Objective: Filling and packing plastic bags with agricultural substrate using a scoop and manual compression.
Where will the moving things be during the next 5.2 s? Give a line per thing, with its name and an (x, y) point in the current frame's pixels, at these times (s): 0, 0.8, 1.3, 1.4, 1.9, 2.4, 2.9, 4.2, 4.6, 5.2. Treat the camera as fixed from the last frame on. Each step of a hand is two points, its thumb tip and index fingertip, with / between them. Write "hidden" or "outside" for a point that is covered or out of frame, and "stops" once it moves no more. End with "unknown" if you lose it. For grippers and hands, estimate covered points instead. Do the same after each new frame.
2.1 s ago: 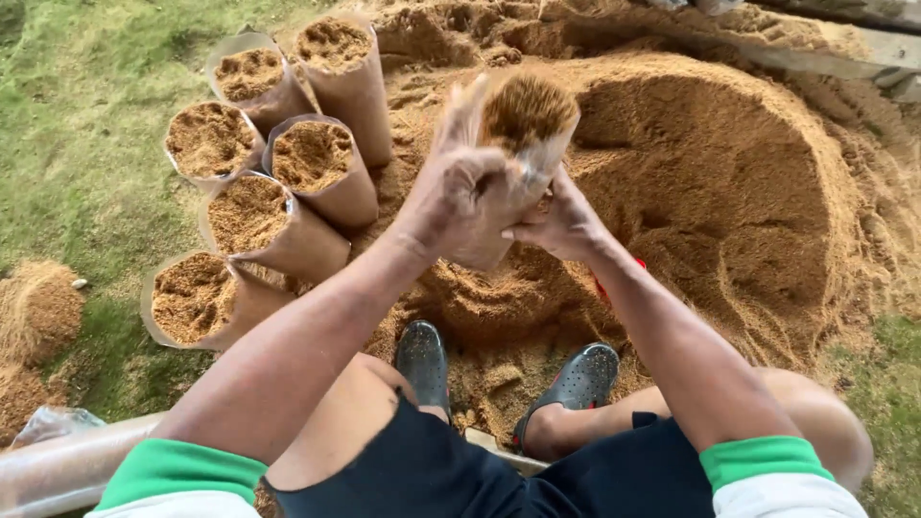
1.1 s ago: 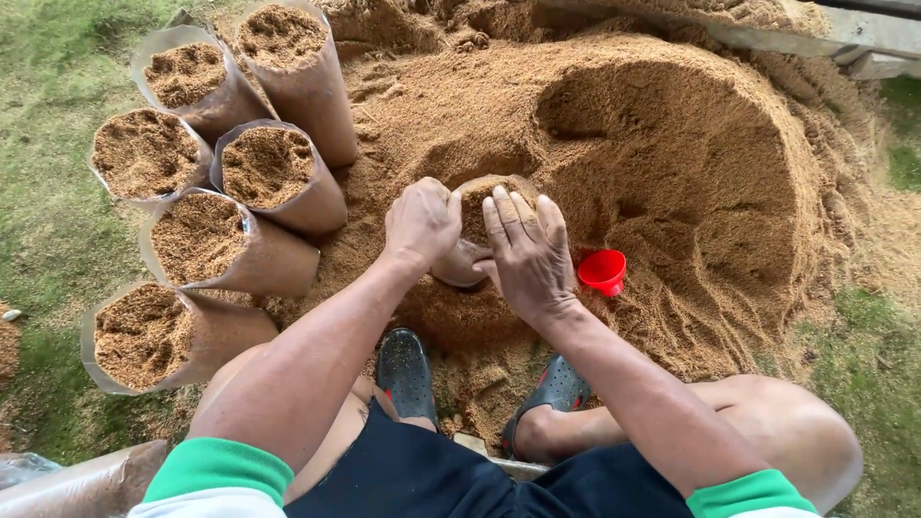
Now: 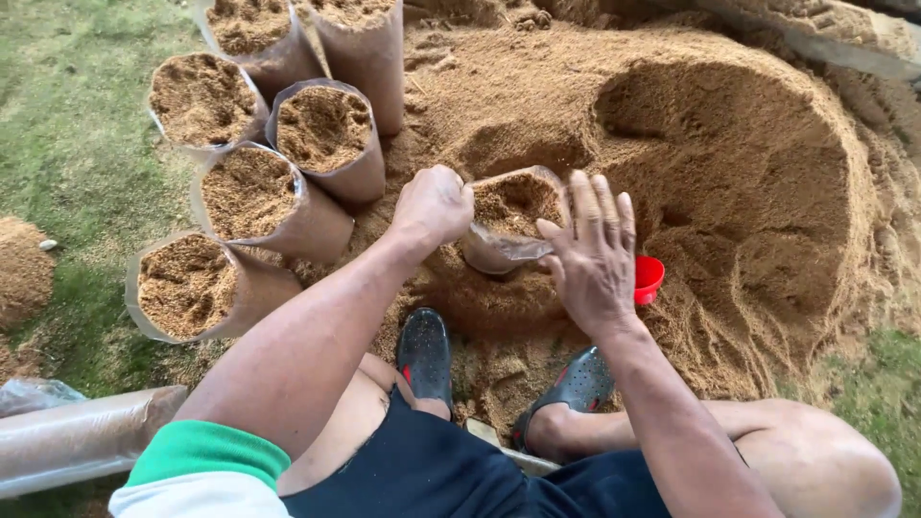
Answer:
tall clear bag of sawdust: (511, 219) (415, 84) (395, 106) (398, 112) (389, 100) stops
clear bag of sawdust: (83, 439) (83, 439) (83, 439) (83, 439) (83, 439) (83, 439) (10, 449) hidden outside (555, 180)
left hand: (472, 199)/(465, 220) (354, 39)/(355, 52) (331, 60)/(328, 81) (332, 69)/(324, 86) (208, 111)/(192, 151) outside outside unknown
right hand: (547, 258)/(542, 224) (462, 68)/(463, 91) (437, 77)/(438, 98) (435, 79)/(436, 97) (413, 140)/(394, 70) (397, 176)/(380, 92) (505, 230)/(499, 170) (521, 247)/(515, 193) (517, 264)/(525, 186) (515, 272)/(534, 197)

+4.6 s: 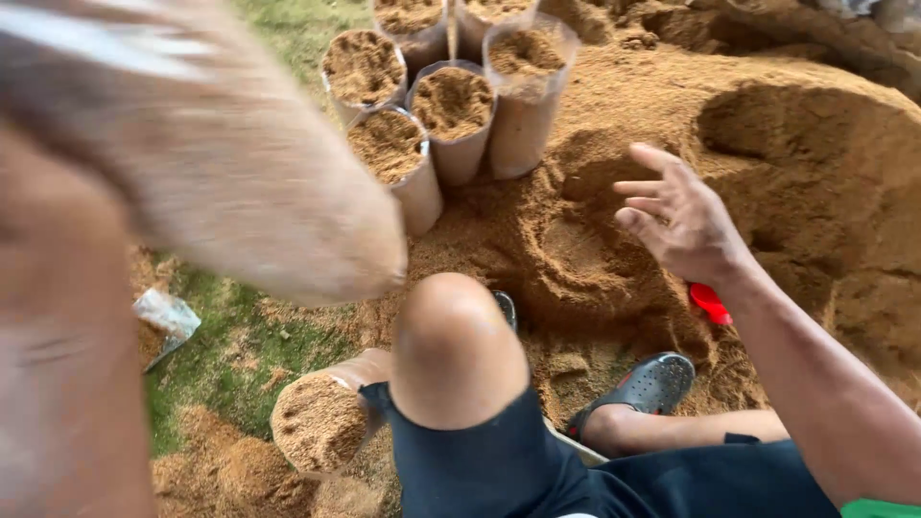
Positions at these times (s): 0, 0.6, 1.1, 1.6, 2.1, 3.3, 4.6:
clear bag of sawdust: (223, 158) (669, 160) (620, 203) (613, 190) (594, 210) (591, 187) (466, 182)
left hand: (4, 36)/(24, 15) (683, 205)/(669, 204) (606, 224)/(606, 232) (628, 212)/(624, 213) (586, 169)/(577, 188) (555, 157)/(553, 173) (432, 177)/(428, 198)
right hand: (627, 215)/(643, 146) (612, 239)/(637, 172) (604, 237)/(657, 155) (615, 216)/(621, 185) (601, 226)/(618, 160) (632, 193)/(639, 197) (503, 168)/(501, 170)

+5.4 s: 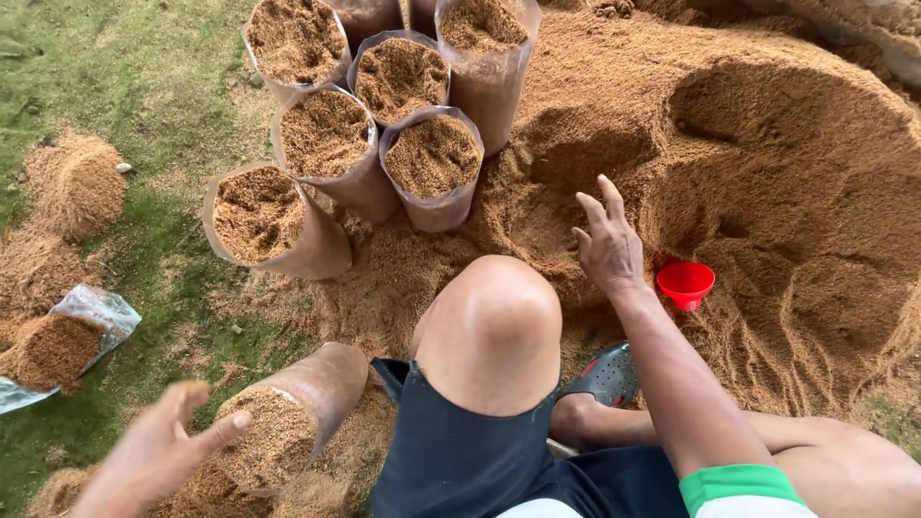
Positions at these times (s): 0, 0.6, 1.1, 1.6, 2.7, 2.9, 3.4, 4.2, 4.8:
clear bag of paler sawdust: (291, 417) (288, 415) (293, 407) (338, 315) (358, 254) (355, 245) (350, 242) (366, 242) (369, 245)
left hand: (252, 418)/(210, 381) (251, 446)/(232, 444) (250, 436)/(249, 402) (297, 335)/(311, 321) (315, 267)/(326, 285) (328, 259)/(331, 284) (379, 286)/(332, 282) (241, 257)/(211, 267) (263, 293)/(263, 292)
right hand: (578, 224)/(582, 191) (455, 245)/(436, 187) (348, 422)/(347, 416) (398, 294)/(402, 304) (403, 224)/(399, 240) (406, 221)/(403, 236) (402, 236)/(397, 233) (410, 234)/(401, 250) (423, 247)/(406, 258)

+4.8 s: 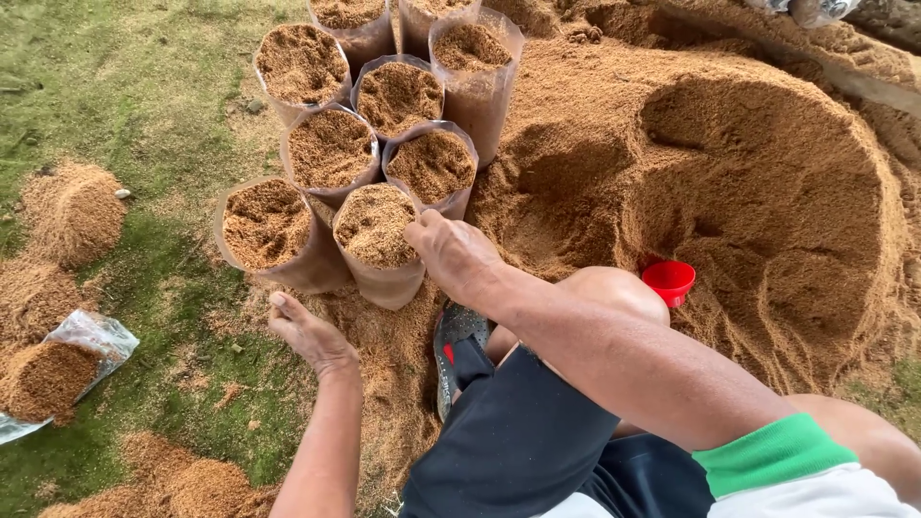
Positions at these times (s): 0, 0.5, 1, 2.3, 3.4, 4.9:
clear bag of paler sawdust: (380, 242) (381, 244) (382, 215) stops
empty clear plastic bag: hidden hidden hidden hidden (786, 379) (751, 122)
left hand: (279, 294)/(276, 296) (302, 306)/(304, 314) (356, 345)/(307, 272) (782, 113)/(732, 143) (787, 125)/(716, 162) (621, 180)/(681, 45)
right hand: (433, 239)/(417, 251) (438, 236)/(416, 239) (685, 152)/(708, 138) (736, 448)/(736, 432) (826, 383)/(819, 373) (874, 109)/(879, 107)

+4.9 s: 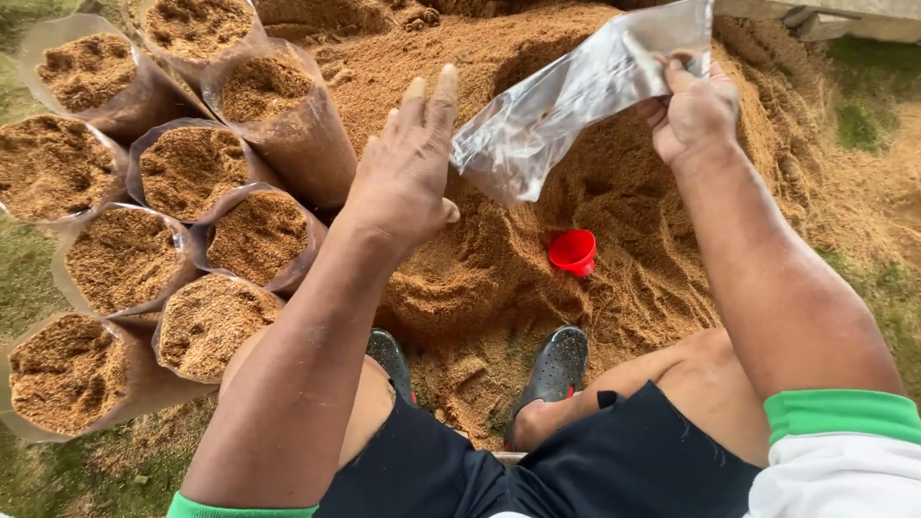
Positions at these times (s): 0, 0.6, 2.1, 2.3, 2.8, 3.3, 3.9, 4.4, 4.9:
empty clear plastic bag: (576, 101) (587, 96) (485, 170) (455, 168) (437, 117) (424, 84) (432, 30) (424, 31) (450, 45)
left hand: (453, 212)/(451, 61) (469, 151)/(504, 79) (453, 122)/(454, 117) (413, 95)/(418, 105) (373, 74)/(384, 77) (360, 46)/(366, 32) (356, 8)/outside (354, 7)/outside (380, 29)/outside
right hand: (677, 62)/(682, 56) (698, 46)/(679, 40) (503, 158)/(495, 151) (514, 177)/(501, 172) (476, 188)/(469, 152) (524, 199)/(525, 194) (463, 130)/(467, 118) (510, 193)/(513, 179) (447, 193)/(437, 173)

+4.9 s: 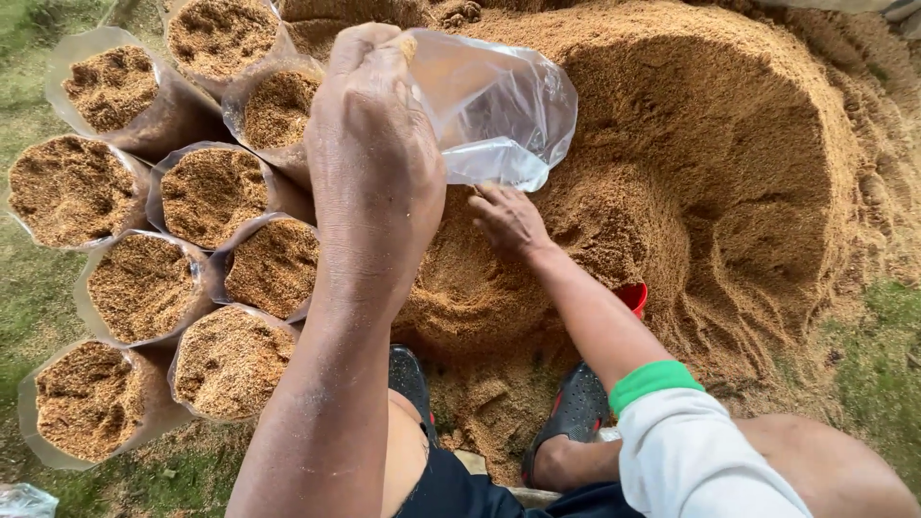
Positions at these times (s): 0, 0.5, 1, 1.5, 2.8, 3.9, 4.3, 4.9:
empty clear plastic bag: (489, 109) (409, 11) (390, 11) (408, 55) (520, 223) (541, 200) (552, 210) (583, 210)
red plastic funnel scoop: (630, 299) (630, 299) (630, 299) (630, 299) (630, 299) (682, 275) (648, 260) (703, 190)
left hand: (406, 93)/(416, 47) (300, 34)/outside (301, 44)/(276, 5) (323, 84)/(299, 24) (466, 191)/(489, 166) (489, 180)/(506, 150) (507, 191)/(524, 157) (562, 189)/(574, 161)
right hand: (476, 213)/(466, 191) (439, 122)/(436, 125) (449, 149)/(442, 130) (537, 206)/(524, 175) (581, 204)/(575, 211) (661, 270)/(688, 268) (658, 249)/(667, 249) (730, 201)/(724, 190)

